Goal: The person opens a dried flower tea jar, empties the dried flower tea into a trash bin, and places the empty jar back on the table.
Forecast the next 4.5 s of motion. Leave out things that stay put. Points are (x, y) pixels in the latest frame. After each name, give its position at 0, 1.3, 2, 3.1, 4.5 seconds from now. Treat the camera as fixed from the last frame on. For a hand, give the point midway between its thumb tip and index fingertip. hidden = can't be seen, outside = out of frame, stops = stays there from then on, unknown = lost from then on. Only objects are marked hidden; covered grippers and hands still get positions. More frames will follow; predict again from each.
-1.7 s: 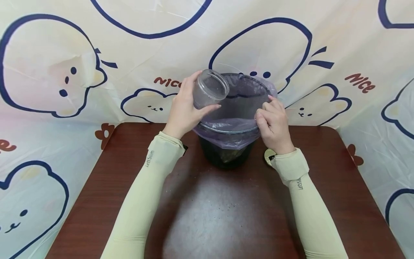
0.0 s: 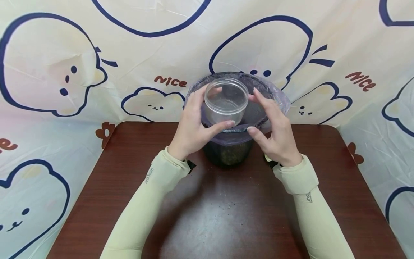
clear plastic jar: (226, 103) (233, 166) (228, 176) (226, 177) hidden
left hand: (220, 105) (226, 167) (222, 177) (222, 178) unknown
right hand: (247, 109) (237, 167) (229, 178) (227, 179) unknown

